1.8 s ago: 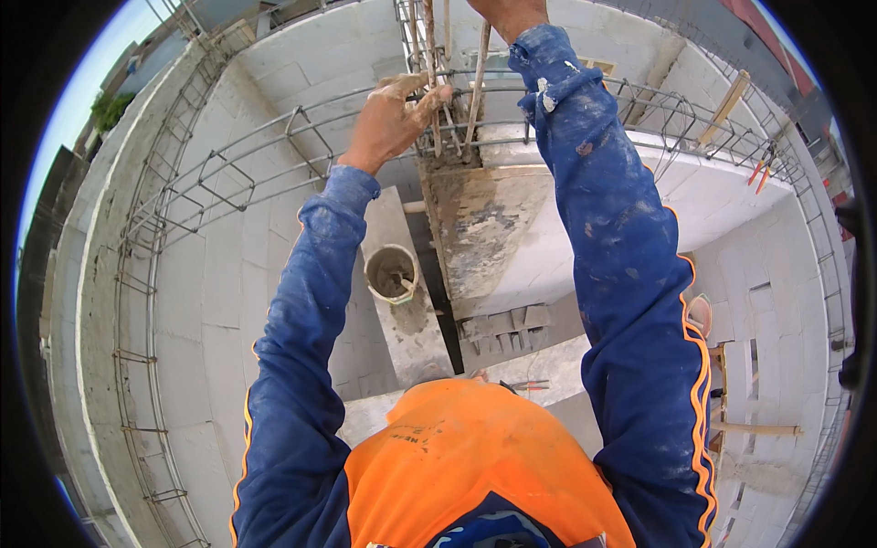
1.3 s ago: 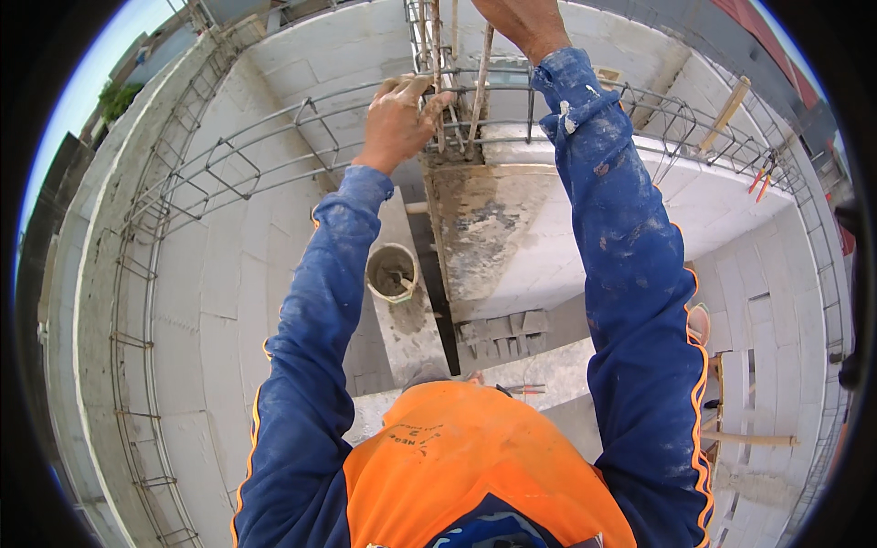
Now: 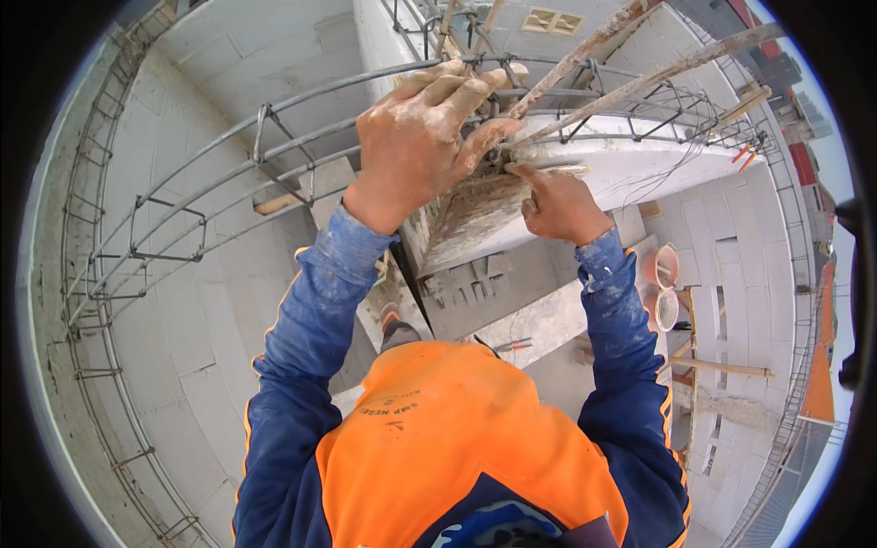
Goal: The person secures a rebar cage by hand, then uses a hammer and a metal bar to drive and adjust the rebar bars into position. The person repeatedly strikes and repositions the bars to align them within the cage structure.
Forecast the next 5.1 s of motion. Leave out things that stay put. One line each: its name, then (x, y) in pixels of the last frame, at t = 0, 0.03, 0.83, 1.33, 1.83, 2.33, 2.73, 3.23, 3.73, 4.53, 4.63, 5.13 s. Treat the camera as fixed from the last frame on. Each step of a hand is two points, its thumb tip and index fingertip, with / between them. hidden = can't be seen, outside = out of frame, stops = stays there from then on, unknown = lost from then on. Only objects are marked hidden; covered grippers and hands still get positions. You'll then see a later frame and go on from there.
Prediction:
left hand: (510, 128)/(503, 77) (510, 128)/(503, 78) (509, 126)/(496, 78) (505, 127)/(495, 76) (559, 11)/outside unknown
right hand: (532, 202)/(519, 168) (533, 203)/(518, 169) (530, 197)/(504, 169) (529, 183)/(518, 161) (734, 125)/(704, 79) unknown

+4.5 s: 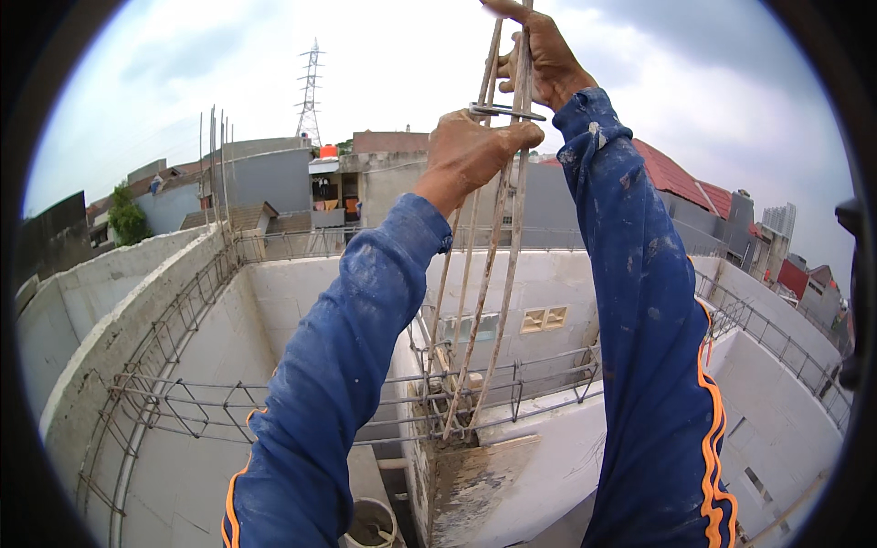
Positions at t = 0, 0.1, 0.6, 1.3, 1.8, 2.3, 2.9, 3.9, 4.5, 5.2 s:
square steel rebar stirrup: (506, 112) (508, 112) (503, 105) (479, 240) (482, 292) (479, 300) (473, 341) (473, 341) (473, 341) (462, 370)
bunch of four long rusty rebar bars: (491, 226) (494, 226) (492, 230) (486, 257) (479, 303) (481, 295) (471, 315) (463, 311) (456, 328) (459, 327)
left hand: (541, 140)/(508, 154) (540, 139)/(506, 153) (541, 143)/(505, 151) (451, 201)/(437, 185) (520, 311)/(461, 220) (518, 316)/(473, 248) (522, 208)/(522, 203) (513, 199)/(512, 196) (504, 197)/(508, 198) (507, 194)/(507, 192)
right hand: (504, 17)/(496, 28) (500, 24)/(499, 35) (498, 29)/(488, 42) (480, 79)/(483, 79) (469, 114)/(478, 102) (461, 134)/(476, 113) (452, 150)/(472, 118) (454, 300)/(463, 258) (454, 287)/(452, 283) (448, 369)/(466, 305)

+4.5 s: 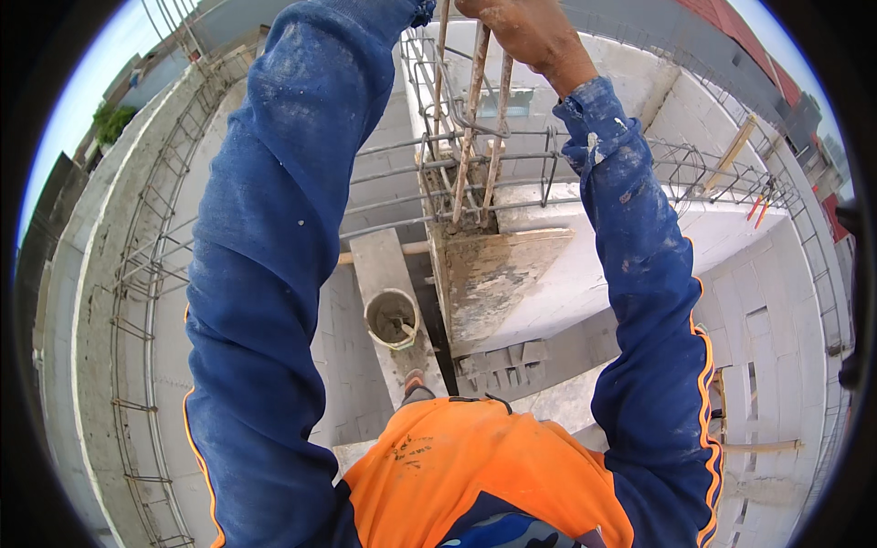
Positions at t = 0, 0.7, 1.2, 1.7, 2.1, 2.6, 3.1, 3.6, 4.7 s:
square steel rebar stirrup: (473, 99) (463, 120) (471, 106) (470, 102) (476, 104) (475, 123) (465, 103) (466, 94) (470, 107)
bunch of four long rusty rebar bars: (474, 89) (474, 87) (484, 56) (489, 54) (484, 68) (483, 76) (484, 66) (485, 61) (482, 56)
right hand: (456, 23)/(455, 20) (450, 128)/(481, 53) (477, 135)/(490, 66) (424, 91)/(452, 68) (441, 96)/(436, 92) (459, 129)/(517, 94) (443, 121)/(511, 92) (452, 112)/(512, 85) (475, 11)/outside

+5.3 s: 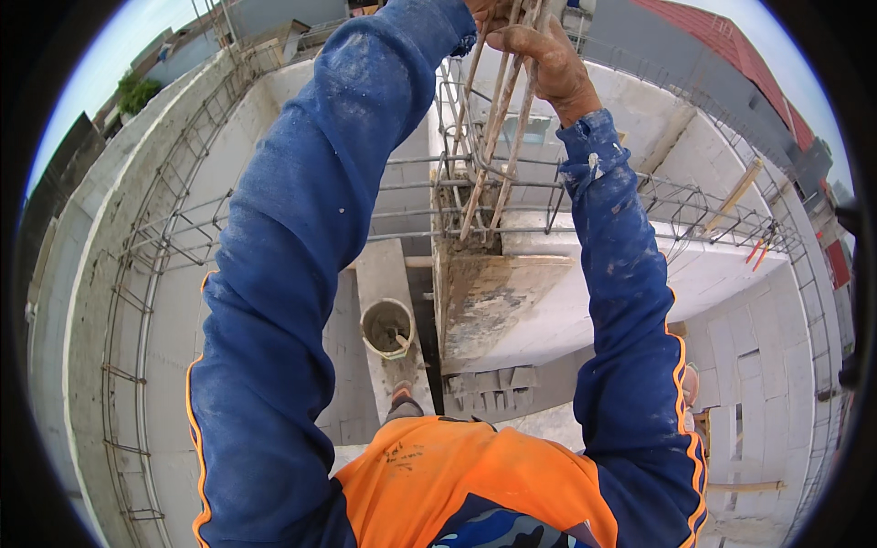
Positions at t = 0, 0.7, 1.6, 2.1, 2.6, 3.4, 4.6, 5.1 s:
square steel rebar stirrup: (482, 144) (482, 144) (479, 161) stops
bunch of four long rusty rebar bars: (499, 103) (486, 125) (488, 115) (485, 118) (478, 121) (480, 126) (480, 128) (487, 117)
right hand: (497, 48)/(483, 24) (489, 33)/(475, 16) (441, 122)/(465, 105) (469, 62)/(454, 57) (461, 64)/(449, 55) (472, 43)/(459, 31) (462, 75)/(445, 59) (442, 136)/(455, 130)

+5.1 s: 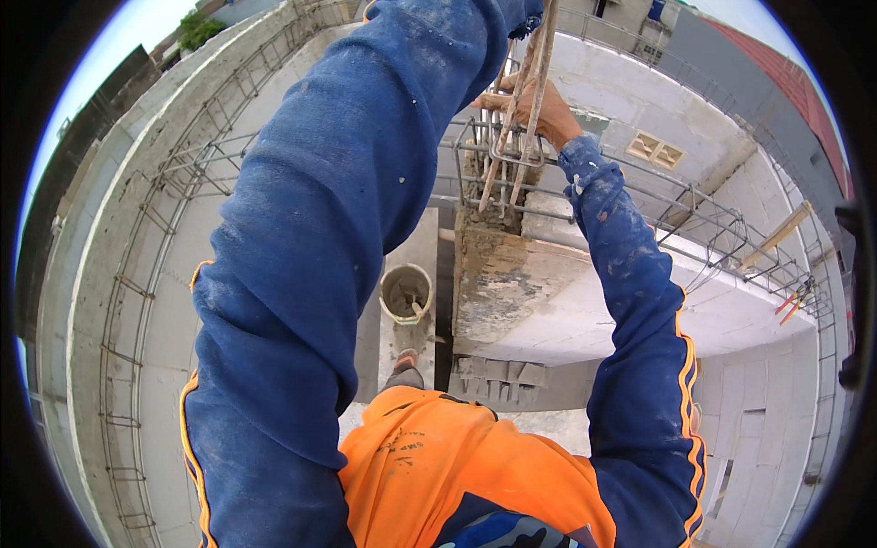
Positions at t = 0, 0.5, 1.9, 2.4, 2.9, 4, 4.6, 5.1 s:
bunch of four long rusty rebar bars: (522, 89) (530, 86) (541, 100) (531, 98) (532, 98) (522, 85) (525, 93) (539, 102)
left hand: outside outside outside outside outside outside outside (445, 202)/(453, 185)
right hand: (477, 104)/(496, 102) (476, 110)/(527, 103) (507, 82)/(505, 83) (487, 126)/(519, 112) (481, 112)/(516, 119) (530, 76)/(503, 89) (549, 83)/(502, 93) (580, 120)/(546, 110)

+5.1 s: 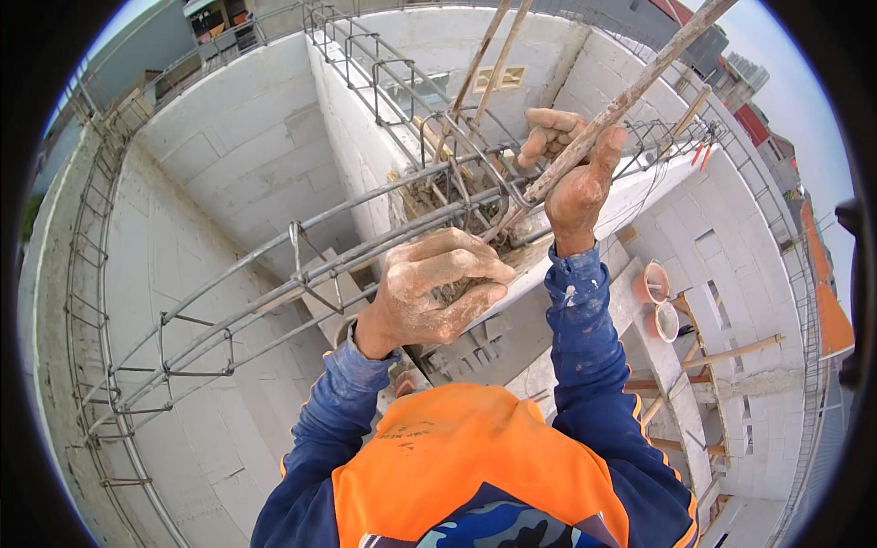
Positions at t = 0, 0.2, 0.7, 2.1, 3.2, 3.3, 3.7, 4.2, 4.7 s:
square steel rebar stirrup: (491, 171) (491, 171) (491, 171) (491, 171) (491, 171) (491, 171) (491, 171) (505, 184) (509, 192)
bunch of four long rusty rebar bars: (541, 116) (569, 140) (584, 164) (554, 156) (543, 124) (537, 127) (528, 129) stops
left hand: (493, 278)/(489, 254) (453, 328)/(451, 311) (435, 330)/(438, 317) (494, 238)/(488, 209) (493, 225)/(471, 210) (491, 227)/(469, 213) (487, 227)/(464, 213) (484, 217)/(468, 206) (483, 225)/(464, 204)
right hand: (630, 143)/(531, 118) (651, 162)/(576, 118) (661, 104)/(628, 70) (595, 120)/(578, 109) (531, 124)/(522, 92) (518, 125)/(512, 93) (511, 127)/(500, 98) (509, 160)/(501, 158) (525, 165)/(520, 134)

